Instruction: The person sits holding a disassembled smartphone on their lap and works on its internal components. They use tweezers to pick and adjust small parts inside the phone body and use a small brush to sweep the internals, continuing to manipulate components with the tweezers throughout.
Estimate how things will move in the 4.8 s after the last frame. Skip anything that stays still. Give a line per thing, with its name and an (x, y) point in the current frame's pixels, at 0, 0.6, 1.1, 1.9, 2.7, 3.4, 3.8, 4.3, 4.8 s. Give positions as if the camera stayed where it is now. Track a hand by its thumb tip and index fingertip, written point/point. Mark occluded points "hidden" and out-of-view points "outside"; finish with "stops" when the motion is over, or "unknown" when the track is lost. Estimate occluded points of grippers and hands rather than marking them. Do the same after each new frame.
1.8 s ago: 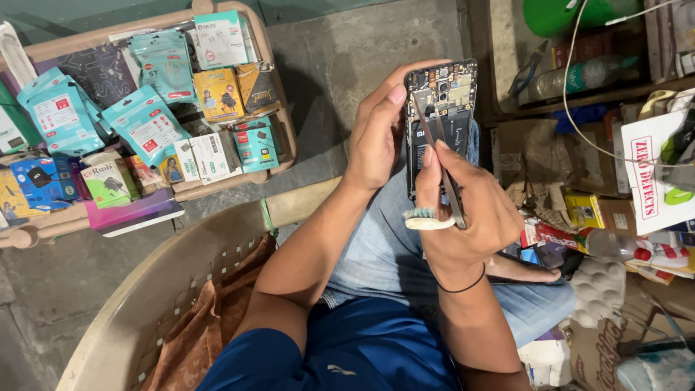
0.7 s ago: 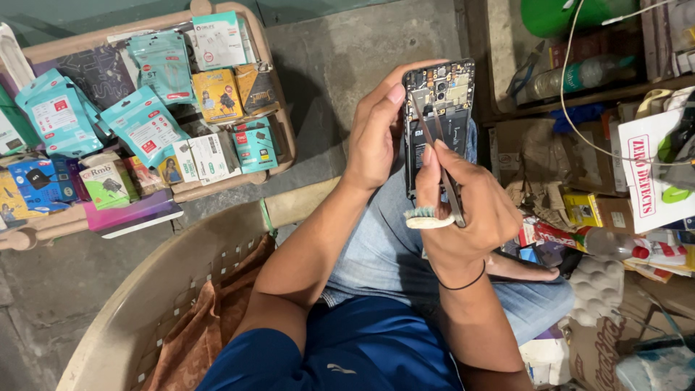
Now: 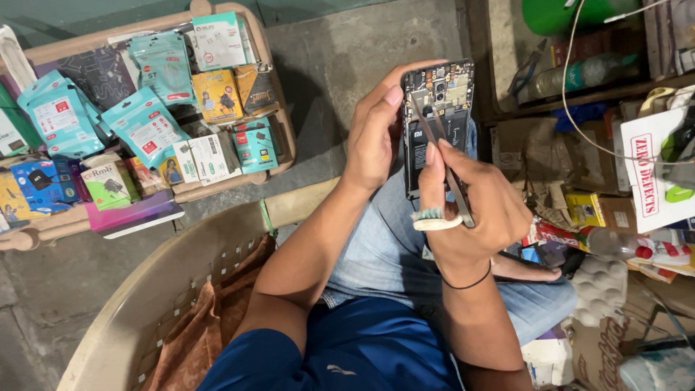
metal tweezers: (444, 165) (459, 165) (454, 167) (461, 166) (462, 164) (465, 167) (471, 163) (461, 170) (526, 177)
white toothbrush: (445, 223) (463, 211) (457, 215) (460, 209) (454, 200) (456, 201) (463, 196) (460, 205) (540, 226)
right hand: (436, 147)/(451, 149) (442, 140)/(457, 143) (434, 144)/(452, 143) (440, 138)/(460, 139) (436, 131)/(456, 132) (443, 133)/(459, 139) (448, 131)/(462, 137) (438, 144)/(458, 144) (518, 173)/(531, 165)

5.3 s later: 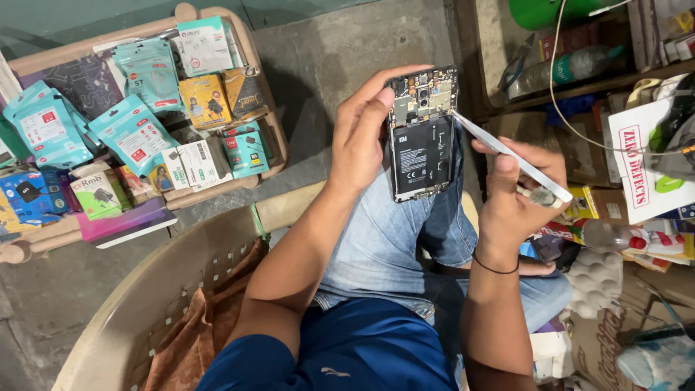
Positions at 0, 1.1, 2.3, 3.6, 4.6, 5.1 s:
metal tweezers: (511, 155) (532, 129) (531, 132) (517, 150) (510, 159) (506, 165)
white toothbrush: (544, 198) (548, 163) (534, 163) (525, 184) (500, 178) (491, 182)
right hand: (504, 154)/(513, 149) (516, 109)/(517, 124) (509, 108)/(506, 127) (501, 134)/(499, 137) (492, 121)/(494, 111) (484, 120)/(485, 124)

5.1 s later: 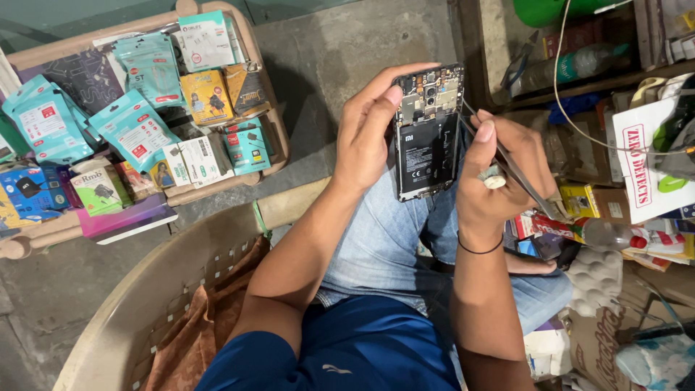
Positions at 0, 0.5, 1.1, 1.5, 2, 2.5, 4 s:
metal tweezers: (510, 164) (505, 165) (505, 163) (506, 163) (509, 161) (509, 160) (513, 143)
white toothbrush: (495, 181) (487, 182) (487, 179) (486, 179) (490, 175) (490, 174) (494, 163)
right hand: (489, 119)/(489, 122) (487, 125)/(485, 127) (488, 120)/(482, 121) (488, 119)/(482, 120) (488, 117)/(482, 118) (486, 116)/(480, 118) (467, 106)/(474, 101)

